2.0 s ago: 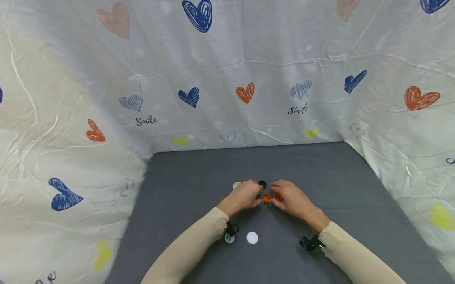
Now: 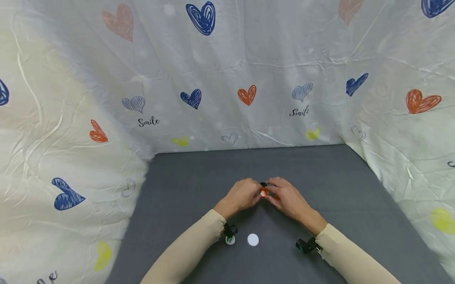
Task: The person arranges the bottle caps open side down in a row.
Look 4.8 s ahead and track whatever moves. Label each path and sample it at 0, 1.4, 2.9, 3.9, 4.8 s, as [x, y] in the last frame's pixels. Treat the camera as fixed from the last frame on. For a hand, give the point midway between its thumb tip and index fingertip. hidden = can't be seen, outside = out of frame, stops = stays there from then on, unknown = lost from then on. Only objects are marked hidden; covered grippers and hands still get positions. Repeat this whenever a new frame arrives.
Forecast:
orange bottle cap: [264, 192] [251, 192] [248, 197] [253, 199] [275, 225]
left hand: [260, 194] [247, 194] [245, 200] [251, 200] [270, 226]
right hand: [264, 193] [252, 194] [251, 197] [254, 200] [274, 227]

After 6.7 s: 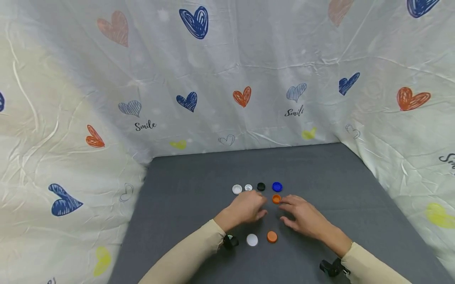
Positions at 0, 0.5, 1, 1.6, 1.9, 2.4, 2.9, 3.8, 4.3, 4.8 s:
orange bottle cap: [277, 199] [277, 199] [277, 199] [277, 199] [277, 199] [277, 199] [276, 199] [267, 194] [256, 193] [251, 192]
left hand: [264, 210] [265, 200] [268, 199] [269, 202] [270, 201] [270, 201] [271, 200] [263, 196] [254, 195] [247, 195]
right hand: [278, 214] [280, 202] [279, 197] [280, 198] [279, 199] [276, 199] [276, 200] [267, 196] [257, 195] [250, 194]

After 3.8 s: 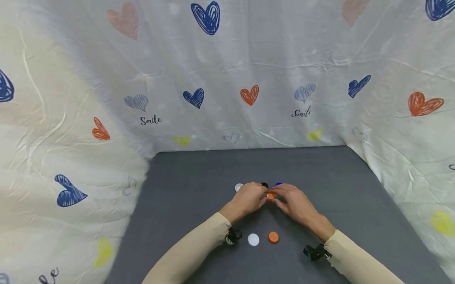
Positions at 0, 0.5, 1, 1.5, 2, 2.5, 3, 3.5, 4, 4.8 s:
orange bottle cap: [271, 195] [261, 193] [256, 192] [252, 194] [253, 194] [251, 192] [253, 197] [257, 197] [275, 205] [291, 227]
left hand: [267, 196] [258, 195] [251, 194] [248, 195] [249, 196] [248, 194] [249, 198] [254, 199] [272, 207] [286, 229]
right hand: [270, 197] [261, 195] [254, 194] [252, 195] [253, 195] [256, 194] [253, 198] [258, 199] [274, 208] [290, 229]

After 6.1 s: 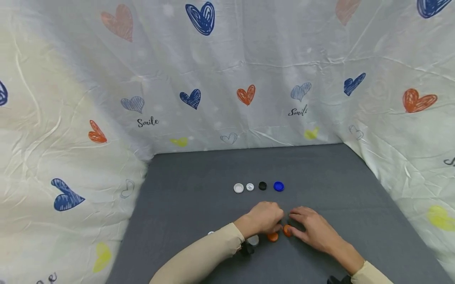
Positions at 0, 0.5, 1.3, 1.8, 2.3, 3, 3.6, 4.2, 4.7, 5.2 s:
left hand: [278, 226] [265, 211] [239, 192] [231, 185] [230, 184] [232, 186] [233, 191] [232, 191] [233, 185] [232, 183]
right hand: [287, 223] [280, 208] [260, 194] [250, 187] [242, 183] [239, 184] [241, 190] [239, 190] [239, 185] [239, 183]

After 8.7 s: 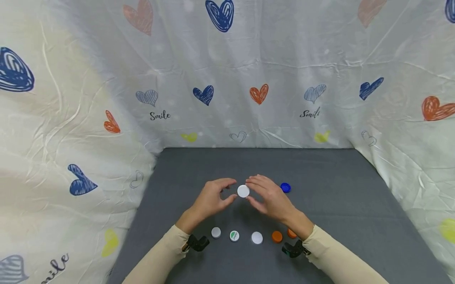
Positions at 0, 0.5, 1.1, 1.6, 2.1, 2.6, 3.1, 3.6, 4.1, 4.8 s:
large white bottle cap: [243, 191] [231, 190] [217, 202] [215, 209] [214, 212] [215, 211] [215, 211] [215, 211] hidden hidden
left hand: [236, 190] [228, 191] [214, 204] [209, 213] [207, 216] [209, 208] [220, 193] [238, 181] [247, 181] [251, 186]
right hand: [245, 193] [233, 192] [219, 203] [216, 212] [216, 214] [221, 205] [236, 189] [254, 180] [261, 181] [261, 188]

